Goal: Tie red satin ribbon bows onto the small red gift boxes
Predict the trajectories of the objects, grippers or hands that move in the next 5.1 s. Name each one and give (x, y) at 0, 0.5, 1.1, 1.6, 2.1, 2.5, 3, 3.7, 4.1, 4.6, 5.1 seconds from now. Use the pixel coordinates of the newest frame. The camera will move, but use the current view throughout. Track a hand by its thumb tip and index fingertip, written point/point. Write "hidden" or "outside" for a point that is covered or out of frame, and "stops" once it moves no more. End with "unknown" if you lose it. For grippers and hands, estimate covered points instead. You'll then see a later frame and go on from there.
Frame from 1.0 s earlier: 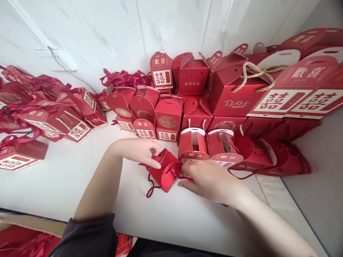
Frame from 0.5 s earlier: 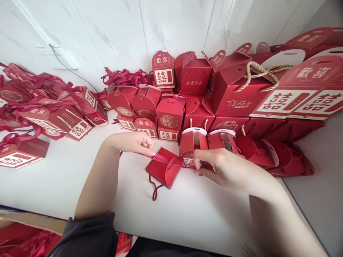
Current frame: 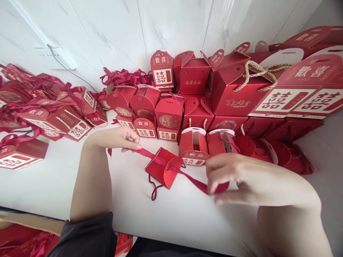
small red gift box with cord handle: (164, 168) (161, 168) (160, 168) (170, 168) (168, 174) (165, 194) (166, 204) (165, 201) (168, 179) (169, 177) (171, 177)
red satin ribbon: (171, 167) (169, 171) (170, 170) (172, 161) (174, 163) (177, 156) (176, 139) (169, 138) (169, 143) (169, 139) (164, 139)
left hand: (142, 149)/(132, 153) (152, 162)/(148, 162) (156, 164)/(151, 163) (162, 163)/(149, 161) (126, 162)/(122, 166) (142, 145)/(141, 123) (185, 100)/(180, 91) (166, 128)/(153, 84) (171, 186)/(181, 158) (169, 180)/(175, 163) (170, 175)/(172, 170)
right hand: (214, 199)/(216, 200) (174, 178)/(182, 186) (176, 172)/(185, 178) (188, 155)/(203, 165) (217, 123)/(219, 123) (204, 110)/(227, 74) (191, 112)/(203, 85) (169, 127)/(174, 132) (171, 132)/(173, 137) (170, 124)/(177, 135) (162, 122)/(172, 132)

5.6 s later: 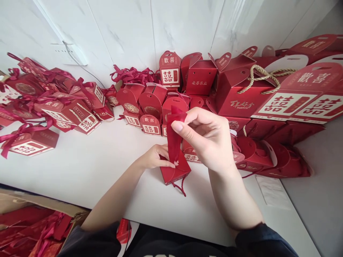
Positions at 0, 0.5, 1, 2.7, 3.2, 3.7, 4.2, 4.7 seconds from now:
small red gift box with cord handle: (175, 168) (175, 169) (173, 167) (176, 161) (179, 164) (175, 171) (167, 171) (166, 173)
red satin ribbon: (175, 136) (171, 143) (173, 153) (169, 154) (171, 160) (168, 161) (165, 163) (161, 171)
left hand: (176, 168)/(178, 166) (176, 168)/(178, 167) (177, 170)/(178, 167) (173, 160)/(168, 166) (177, 163)/(168, 168) (174, 167)/(172, 166) (169, 169)/(162, 172) (167, 170)/(168, 175)
right hand: (173, 122)/(181, 132) (168, 131)/(163, 111) (175, 156)/(177, 158) (160, 170)/(161, 176) (146, 178)/(146, 185) (168, 152)/(167, 154) (173, 163)/(178, 165) (178, 170)/(181, 177)

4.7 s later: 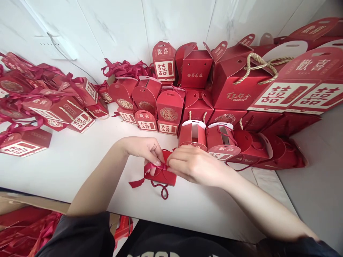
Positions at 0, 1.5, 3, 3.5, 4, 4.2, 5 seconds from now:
small red gift box with cord handle: (161, 170) (171, 166) (174, 165) stops
red satin ribbon: (155, 168) (168, 177) (171, 176) stops
left hand: (162, 166)/(164, 171) (168, 162)/(172, 164) (171, 165)/(173, 167) stops
right hand: (173, 166)/(176, 173) (176, 162)/(172, 162) (182, 164)/(175, 161) (182, 162)/(174, 160) (182, 164)/(173, 161) (181, 162)/(173, 163) (183, 164)/(175, 159)

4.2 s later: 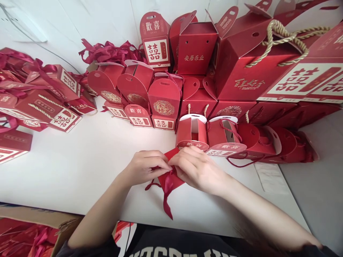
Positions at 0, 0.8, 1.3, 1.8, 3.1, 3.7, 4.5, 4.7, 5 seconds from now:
red satin ribbon: (169, 181) (170, 180) (167, 179) (174, 170) (171, 172) (173, 174) (170, 172) stops
left hand: (168, 169)/(170, 171) (169, 169)/(172, 171) (168, 168)/(171, 170) (169, 169)/(173, 172) (161, 171)/(153, 178) (153, 179)/(145, 185) (162, 174)/(152, 174) (161, 175)/(155, 174) (157, 160)/(147, 166)
right hand: (179, 166)/(171, 167) (182, 168)/(173, 163) (181, 169)/(171, 165) (190, 154)/(183, 155) (180, 172)/(192, 172) (186, 170)/(200, 172) (180, 174)/(192, 182) (179, 169)/(178, 170) (183, 165)/(194, 169)

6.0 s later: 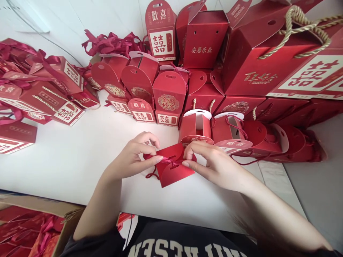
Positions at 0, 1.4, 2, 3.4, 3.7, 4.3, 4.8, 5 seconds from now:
left hand: (162, 158)/(153, 166) (160, 162)/(148, 169) (161, 168)/(150, 176) (173, 163)/(171, 160) (172, 163)/(169, 158) (172, 166)/(172, 162) (173, 160)/(167, 155) (174, 160)/(164, 155)
right hand: (187, 162)/(192, 164) (183, 160)/(194, 173) (186, 161)/(199, 174) (187, 154)/(196, 166) (192, 161)/(197, 167) (176, 160)/(166, 157) (179, 155)/(176, 149) (176, 154)/(173, 151)

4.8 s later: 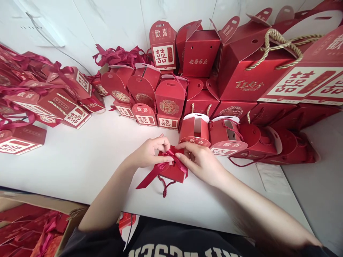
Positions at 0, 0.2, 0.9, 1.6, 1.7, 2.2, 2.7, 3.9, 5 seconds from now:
red satin ribbon: (168, 158) (168, 158) (170, 157) (169, 158) (169, 157) (167, 157) (176, 157) (180, 165) (177, 166)
left hand: (174, 159)/(168, 155) (174, 160)/(165, 155) (177, 154)/(168, 149) (175, 152)/(167, 147) (176, 152)/(168, 147) (175, 155)/(173, 152) (171, 156)/(175, 156) (174, 162)/(175, 163) (158, 173)/(156, 176)
right hand: (179, 155)/(176, 149) (176, 154)/(173, 152) (179, 154)/(178, 149) (183, 156)/(175, 155) (184, 156)/(175, 156) (182, 153)/(177, 151) (184, 156)/(185, 162) (180, 161)/(180, 162) (190, 165)/(191, 165)

